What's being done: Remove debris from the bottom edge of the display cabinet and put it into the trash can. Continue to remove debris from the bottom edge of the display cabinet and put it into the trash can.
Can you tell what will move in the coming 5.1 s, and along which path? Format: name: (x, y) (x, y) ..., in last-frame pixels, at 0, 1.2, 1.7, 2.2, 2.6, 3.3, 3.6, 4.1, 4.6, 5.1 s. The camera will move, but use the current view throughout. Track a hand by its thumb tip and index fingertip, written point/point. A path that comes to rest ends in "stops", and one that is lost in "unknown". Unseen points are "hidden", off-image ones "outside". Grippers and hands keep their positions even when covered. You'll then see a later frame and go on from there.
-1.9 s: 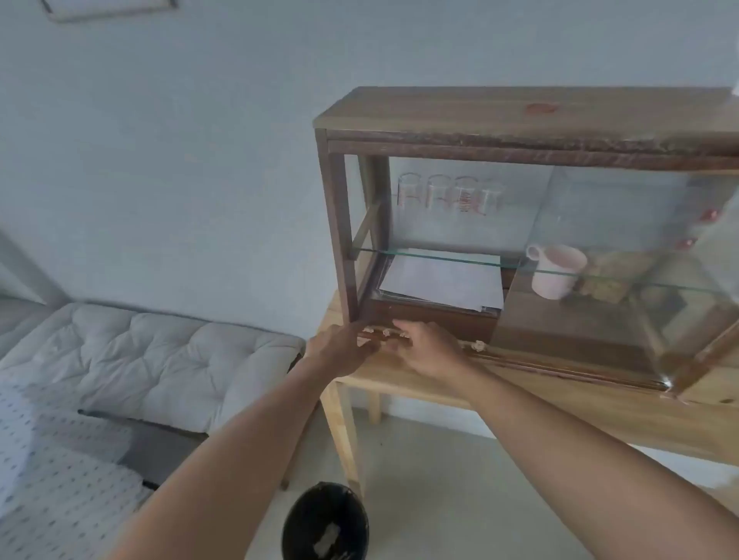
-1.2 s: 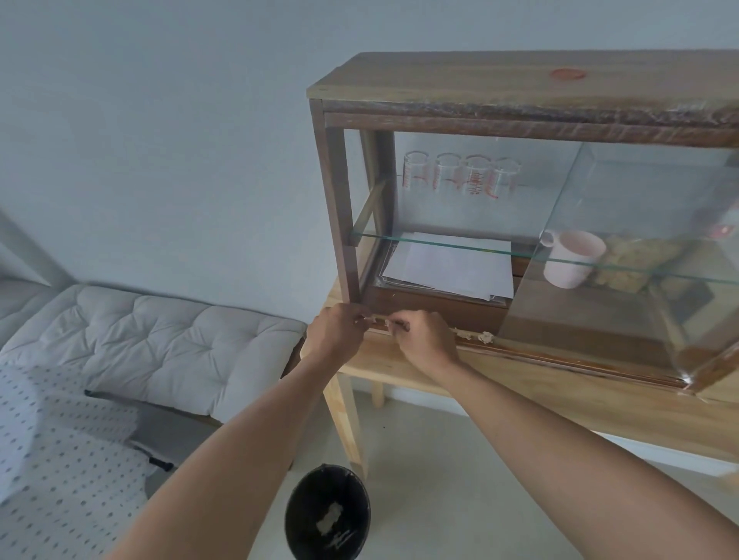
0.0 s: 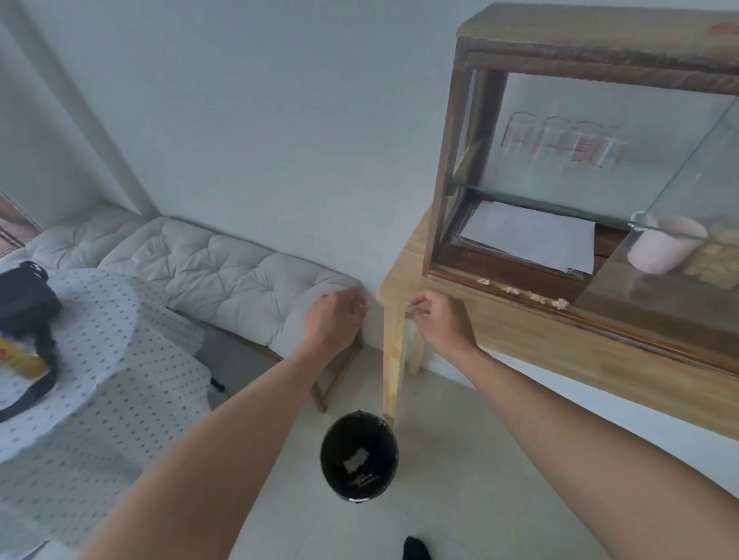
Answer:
small pale debris scrap: (366, 306) (330, 417) (341, 437) hidden hidden hidden hidden hidden hidden hidden
small pale debris scrap: (410, 306) (360, 411) (359, 432) hidden hidden hidden hidden hidden hidden hidden
left hand: (364, 301)/(363, 304) (327, 414)/(327, 417) (335, 434)/(334, 428) (326, 414)/(319, 405) (318, 376)/(309, 360) (372, 302)/(364, 280) (431, 292)/(424, 270) (482, 288)/(484, 270) (482, 287)/(484, 278) (479, 280)/(480, 279)
right hand: (410, 306)/(409, 309) (361, 410)/(367, 414) (365, 429)/(369, 424) (365, 411)/(371, 403) (365, 372)/(373, 360) (438, 313)/(446, 303) (488, 295)/(497, 285) (510, 295)/(519, 285) (513, 291)/(510, 284) (511, 291)/(508, 293)

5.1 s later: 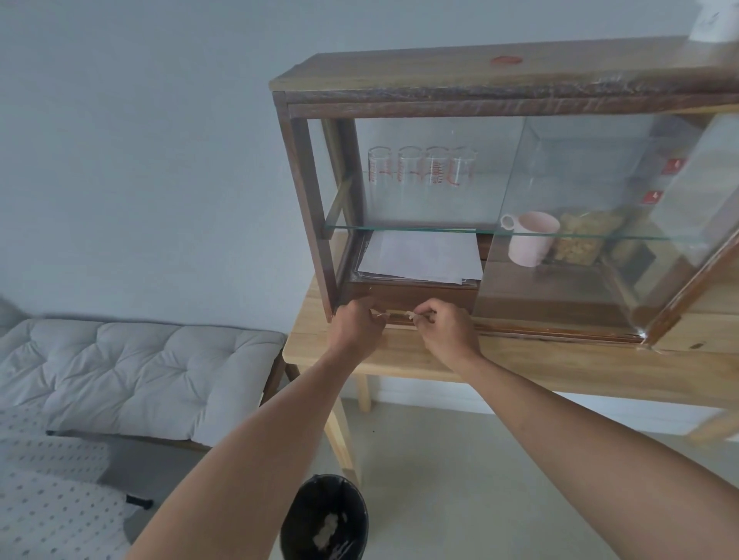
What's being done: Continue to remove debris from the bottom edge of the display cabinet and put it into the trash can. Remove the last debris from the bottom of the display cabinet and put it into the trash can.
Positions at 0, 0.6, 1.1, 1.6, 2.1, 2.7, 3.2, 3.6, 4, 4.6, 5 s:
small pale debris scrap: (376, 313) (324, 340) (254, 410) (251, 479) (281, 507) hidden hidden hidden hidden hidden hidden
small pale debris scrap: (411, 314) (375, 334) (299, 399) (287, 467) (303, 495) hidden hidden hidden hidden hidden hidden
left hand: (383, 313)/(384, 311) (332, 337)/(334, 336) (255, 407)/(259, 404) (247, 479)/(252, 478) (278, 507)/(281, 507) (282, 518)/(278, 511) (221, 462)/(212, 449) (201, 396)/(188, 379) (275, 352)/(263, 332) (402, 325)/(392, 311) (439, 322)/(435, 306)
right hand: (415, 317)/(414, 319) (374, 335)/(378, 339) (294, 401)/(299, 405) (286, 467)/(293, 469) (302, 495)/(309, 496) (315, 502)/(319, 493) (277, 445)/(286, 427) (272, 386)/(284, 369) (347, 337)/(356, 323) (443, 312)/(451, 301) (457, 314)/(459, 301)

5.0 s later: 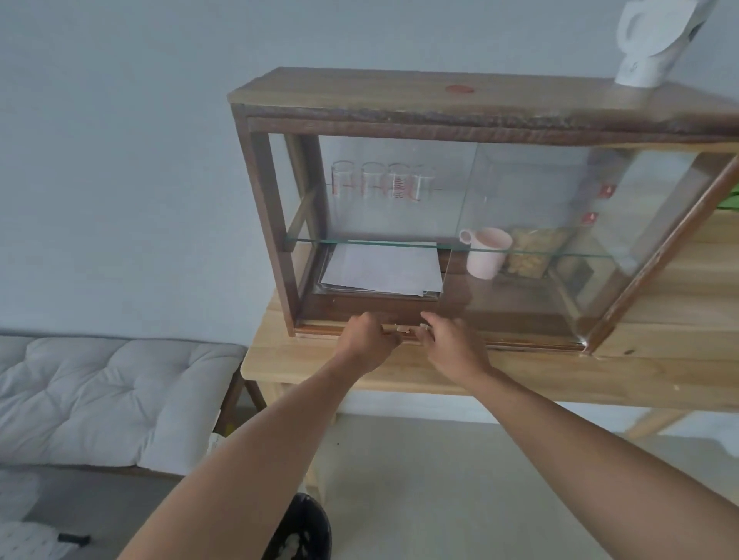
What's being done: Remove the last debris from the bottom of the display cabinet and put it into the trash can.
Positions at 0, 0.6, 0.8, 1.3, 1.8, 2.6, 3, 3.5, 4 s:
small pale debris scrap: (403, 329) (402, 329) (390, 332) (276, 374) (204, 446) (243, 541) (261, 551) hidden hidden
small pale debris scrap: (423, 328) (419, 331) (413, 331) (329, 362) (241, 419) (268, 516) (281, 535) hidden hidden
left hand: (401, 333)/(398, 318) (400, 331)/(401, 330) (390, 332)/(386, 332) (279, 373)/(273, 374) (200, 448)/(194, 451) (239, 541)/(236, 545) (258, 551)/(255, 553) (240, 544)/(230, 538) (201, 487)/(181, 464)
right hand: (419, 326)/(421, 313) (422, 330)/(423, 329) (414, 329)/(417, 329) (326, 362)/(331, 362) (237, 418)/(247, 418) (264, 514)/(274, 514) (278, 532)/(286, 530) (274, 518)/(282, 501) (242, 453)/(255, 429)

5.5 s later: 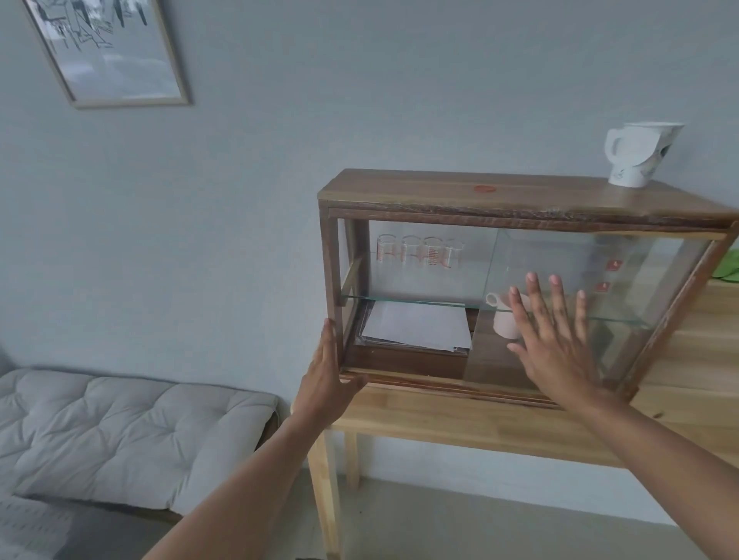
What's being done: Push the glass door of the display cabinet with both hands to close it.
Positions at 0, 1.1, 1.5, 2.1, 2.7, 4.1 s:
sliding glass cabinet door: (575, 316) (474, 303) (464, 304) (446, 306) (436, 304) (418, 301)
right hand: (513, 344)/(522, 286) (424, 333)/(424, 277) (412, 331)/(414, 274) (393, 327)/(395, 271) (384, 328)/(388, 269) (381, 336)/(370, 280)

